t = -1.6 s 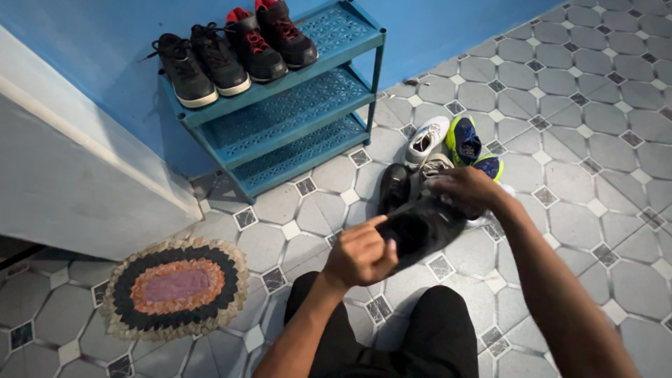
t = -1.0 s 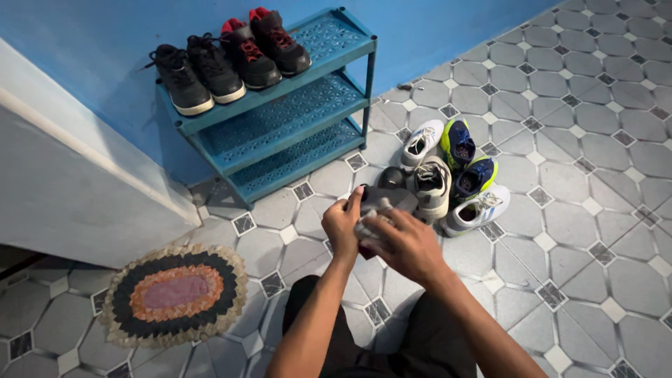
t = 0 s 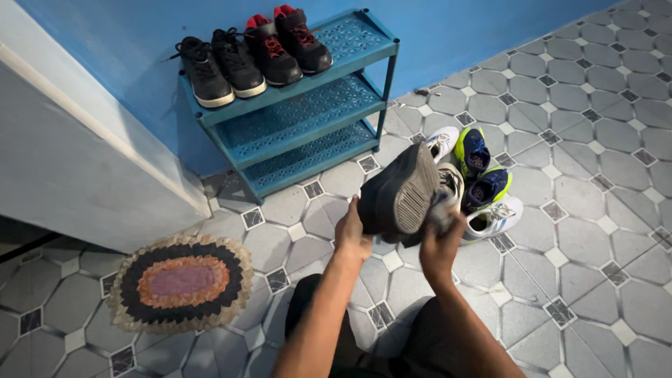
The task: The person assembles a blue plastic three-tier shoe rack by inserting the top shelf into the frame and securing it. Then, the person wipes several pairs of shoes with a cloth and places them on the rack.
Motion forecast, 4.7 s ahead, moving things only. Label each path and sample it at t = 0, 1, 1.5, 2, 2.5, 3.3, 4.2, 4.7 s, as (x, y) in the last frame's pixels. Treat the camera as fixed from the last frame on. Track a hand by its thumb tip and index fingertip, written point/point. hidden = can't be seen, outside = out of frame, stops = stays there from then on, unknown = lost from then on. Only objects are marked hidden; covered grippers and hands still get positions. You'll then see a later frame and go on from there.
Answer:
black leather shoe: (399, 193) (359, 218) (332, 188) (294, 128) (293, 125) (278, 122) stops
grey wiping cloth: (441, 215) (433, 250) (392, 245) (340, 191) (324, 196) (341, 188) (397, 240) (403, 215)
left hand: (354, 198)/(368, 200) (322, 183)/(313, 211) (280, 149)/(292, 158) (328, 167)/(305, 159) (302, 161)/(294, 155) (315, 167)/(293, 161) (364, 219)/(364, 218) (363, 205)/(367, 215)
right hand: (429, 220)/(445, 210) (437, 217)/(415, 213) (394, 211)/(390, 203) (339, 163)/(351, 158) (315, 174)/(332, 156) (332, 178)/(350, 162) (395, 240)/(399, 217) (403, 224)/(401, 209)

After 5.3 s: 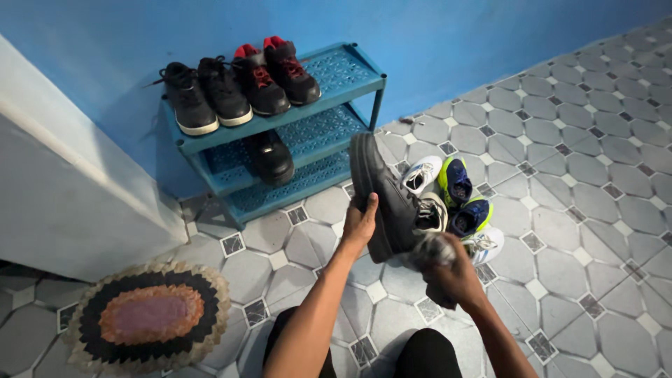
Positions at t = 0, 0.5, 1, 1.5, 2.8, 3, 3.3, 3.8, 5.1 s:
black leather shoe: (382, 197) (394, 184) (407, 215) (399, 209) (404, 217) (411, 217) (399, 212) (400, 243) (410, 210)
grey wiping cloth: (433, 253) (424, 181) (429, 141) (424, 138) (445, 221) (448, 219) (419, 218) (414, 174) (473, 258)
left hand: (376, 194)/(377, 195) (401, 200)/(380, 196) (400, 202)/(392, 204) (392, 196)/(385, 194) (382, 187)/(375, 194) (395, 205)/(401, 204) (396, 210)/(390, 200) (377, 214)/(382, 221) (357, 191)/(373, 183)
right hand: (429, 258)/(438, 234) (409, 205)/(419, 183) (423, 164)/(428, 140) (420, 164)/(421, 132) (439, 213)/(449, 195) (431, 211)/(455, 199) (404, 236)/(417, 213) (403, 189)/(417, 164) (473, 251)/(463, 244)

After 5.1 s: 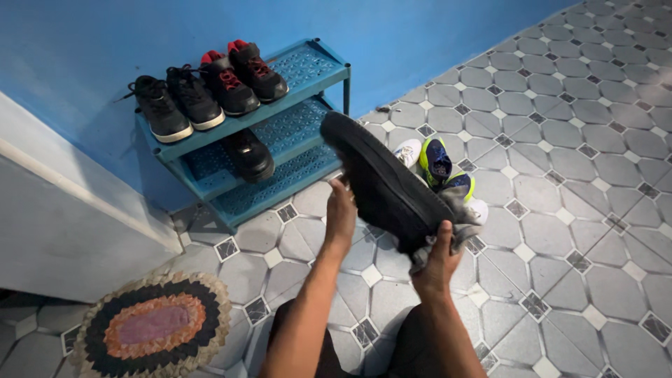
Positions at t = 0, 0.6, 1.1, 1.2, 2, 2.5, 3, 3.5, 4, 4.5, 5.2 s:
black leather shoe: (386, 187) (368, 197) (366, 215) (356, 205) (343, 186) (284, 184) (219, 202) (210, 177) (214, 172) stops
grey wiping cloth: (452, 226) (409, 191) (406, 184) (413, 217) (373, 205) (307, 202) (297, 227) (265, 231) (263, 201) (307, 205) (403, 227)
left hand: (337, 178)/(353, 171) (335, 173)/(369, 171) (325, 190)/(364, 187) (315, 191)/(353, 183) (321, 217)/(303, 169) (310, 229)/(272, 189) (260, 218)/(205, 207) (248, 191)/(203, 186) (243, 200)/(221, 184) (287, 196)/(285, 184) (374, 228)/(369, 215)
right hand: (450, 219)/(442, 215) (402, 184)/(395, 177) (407, 168)/(399, 175) (413, 182)/(388, 193) (392, 212)/(368, 200) (334, 204)/(308, 196) (284, 235)/(292, 223) (251, 222)/(254, 222) (248, 194)/(253, 194) (296, 200)/(294, 204) (400, 231)/(409, 215)

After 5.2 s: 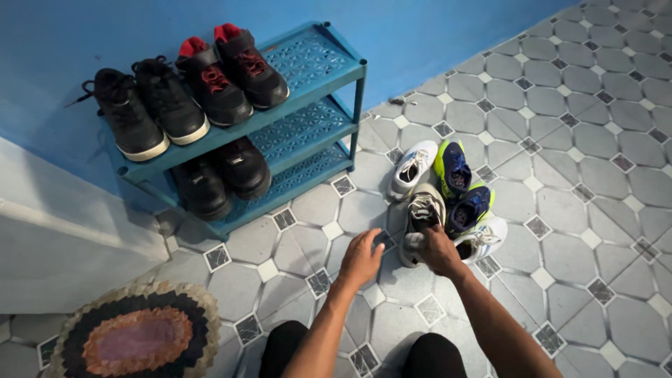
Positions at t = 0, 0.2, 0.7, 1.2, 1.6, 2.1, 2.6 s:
grey wiping cloth: (415, 244) (419, 230) (393, 213) (396, 202) (402, 200) (391, 224) (390, 220)
grey and cream sneaker: (424, 213) (426, 212) (381, 236) (376, 236) (372, 239) (346, 227) (358, 224)
left hand: (382, 246)/(378, 230) (399, 265)/(382, 232) (384, 241)/(361, 206) (403, 235)/(350, 185) (389, 237)/(332, 182) (354, 213)/(328, 190) (343, 213)/(319, 193)
right hand: (412, 249)/(423, 230) (417, 238)/(419, 223) (383, 219)/(396, 198) (399, 217)/(403, 197) (396, 215)/(405, 193) (383, 231)/(394, 214) (387, 228)/(400, 214)

